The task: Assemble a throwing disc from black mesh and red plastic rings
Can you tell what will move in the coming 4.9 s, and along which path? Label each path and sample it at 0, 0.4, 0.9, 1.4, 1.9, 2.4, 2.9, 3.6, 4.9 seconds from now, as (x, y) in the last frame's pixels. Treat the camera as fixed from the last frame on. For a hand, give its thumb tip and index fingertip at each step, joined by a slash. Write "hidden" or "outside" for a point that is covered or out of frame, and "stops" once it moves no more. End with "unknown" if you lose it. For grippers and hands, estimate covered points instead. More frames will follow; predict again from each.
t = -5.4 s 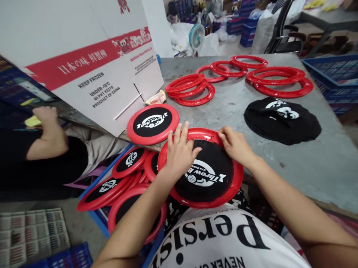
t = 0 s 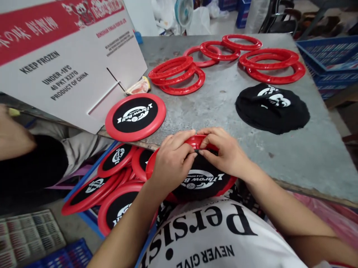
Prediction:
left hand: (193, 151)/(194, 154) (194, 148)/(194, 152) (192, 147)/(193, 152) (189, 143)/(191, 149) (188, 143)/(190, 149) (189, 139)/(189, 144) (190, 149)/(190, 148) (184, 143)/(184, 147) (187, 149)/(181, 152)
right hand: (202, 150)/(204, 150) (203, 151)/(203, 149) (203, 147)/(206, 150) (202, 143)/(205, 147) (203, 141)/(206, 146) (199, 140)/(194, 140) (194, 140)/(192, 142) (193, 140)/(192, 143) (198, 135)/(198, 139)

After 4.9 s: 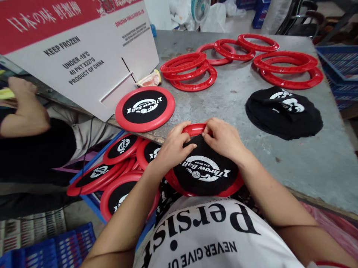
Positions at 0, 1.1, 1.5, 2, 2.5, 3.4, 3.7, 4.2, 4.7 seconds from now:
red ring with black mesh disc: (203, 162) (205, 161) (206, 161) (206, 162) (206, 161) (188, 168) (190, 167) stops
left hand: (194, 144)/(188, 147) (188, 137)/(188, 141) (187, 136)/(188, 140) (187, 135)/(187, 139) (190, 135)/(187, 141) (186, 140)/(184, 141) (192, 140)/(191, 142) (193, 138)/(192, 140) (192, 134)/(192, 139)
right hand: (206, 132)/(206, 136) (198, 133)/(200, 136) (197, 133)/(200, 135) (198, 131)/(200, 133) (195, 129)/(199, 131) (205, 136)/(204, 136) (201, 137)/(198, 136) (204, 138)/(203, 139) (205, 135)/(207, 139)

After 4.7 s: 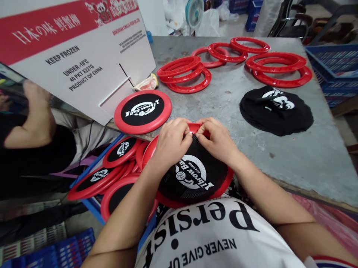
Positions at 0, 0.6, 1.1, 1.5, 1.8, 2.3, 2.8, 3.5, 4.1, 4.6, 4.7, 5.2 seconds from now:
red ring with black mesh disc: (189, 166) (189, 166) (193, 163) (193, 162) (193, 163) (193, 163) (192, 163) (192, 163) (193, 163) (198, 160) (200, 160) (206, 159)
left hand: (187, 133)/(188, 137) (191, 135)/(187, 138) (186, 138)/(187, 132) (191, 134)/(190, 133) (190, 131)/(190, 133) (189, 130)/(189, 133) (186, 130)/(187, 132) (189, 129)/(189, 132) (190, 128)/(191, 131) (177, 132)/(182, 130) (180, 135)/(186, 131) (187, 140)/(193, 140)
right hand: (199, 134)/(202, 137) (199, 132)/(200, 135) (204, 132)/(201, 130) (197, 133)/(199, 133) (198, 131)/(200, 132) (199, 130)/(202, 132) (197, 129)/(200, 132) (200, 129)/(203, 132) (203, 128)/(205, 131) (209, 121)/(205, 125) (207, 121)/(203, 124) (204, 132)/(203, 132)

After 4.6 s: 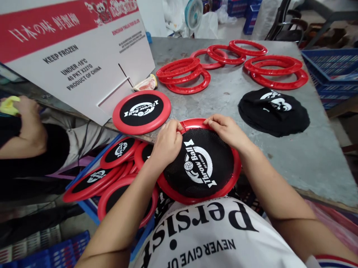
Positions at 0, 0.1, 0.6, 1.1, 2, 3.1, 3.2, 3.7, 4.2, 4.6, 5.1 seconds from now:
red ring with black mesh disc: (197, 161) (200, 161) (206, 160) (208, 160) stops
left hand: (177, 132)/(182, 130) (180, 135)/(186, 131) (187, 141)/(193, 141) (199, 146)/(195, 145) (195, 145)/(194, 142) (208, 140)/(205, 138) (207, 137)/(204, 139) (200, 130)/(201, 134) (200, 129)/(200, 134) (198, 130)/(199, 134) (202, 138)/(199, 139)
right hand: (209, 121)/(205, 126) (207, 121)/(203, 125) (204, 133)/(202, 133) (213, 131)/(207, 129) (212, 131)/(206, 129) (216, 129)/(209, 127) (216, 129)/(209, 127) (212, 130)/(209, 129) (214, 127)/(212, 129) (213, 127)/(211, 130) (213, 129)/(205, 127)

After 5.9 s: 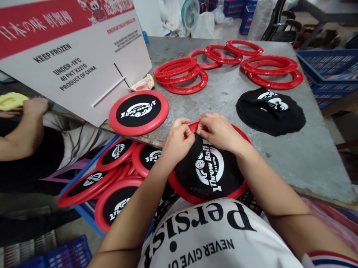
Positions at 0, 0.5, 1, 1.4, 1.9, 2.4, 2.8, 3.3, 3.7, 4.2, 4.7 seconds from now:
red ring with black mesh disc: (209, 162) (210, 161) (211, 162) (212, 162) (215, 161) (216, 161) stops
left hand: (191, 134)/(190, 139) (190, 134)/(190, 138) (190, 133)/(189, 137) (192, 133)/(190, 137) (199, 142)/(194, 144) (196, 137)/(195, 139) (194, 138)/(198, 138) (200, 142)/(200, 138) (200, 140)/(199, 138) (198, 137)/(197, 139) (196, 136)/(196, 138)
right hand: (199, 130)/(200, 133) (199, 130)/(201, 134) (201, 129)/(202, 134) (202, 129)/(203, 133) (212, 129)/(207, 129) (210, 129)/(207, 129) (206, 133)/(203, 133) (204, 133)/(204, 134) stops

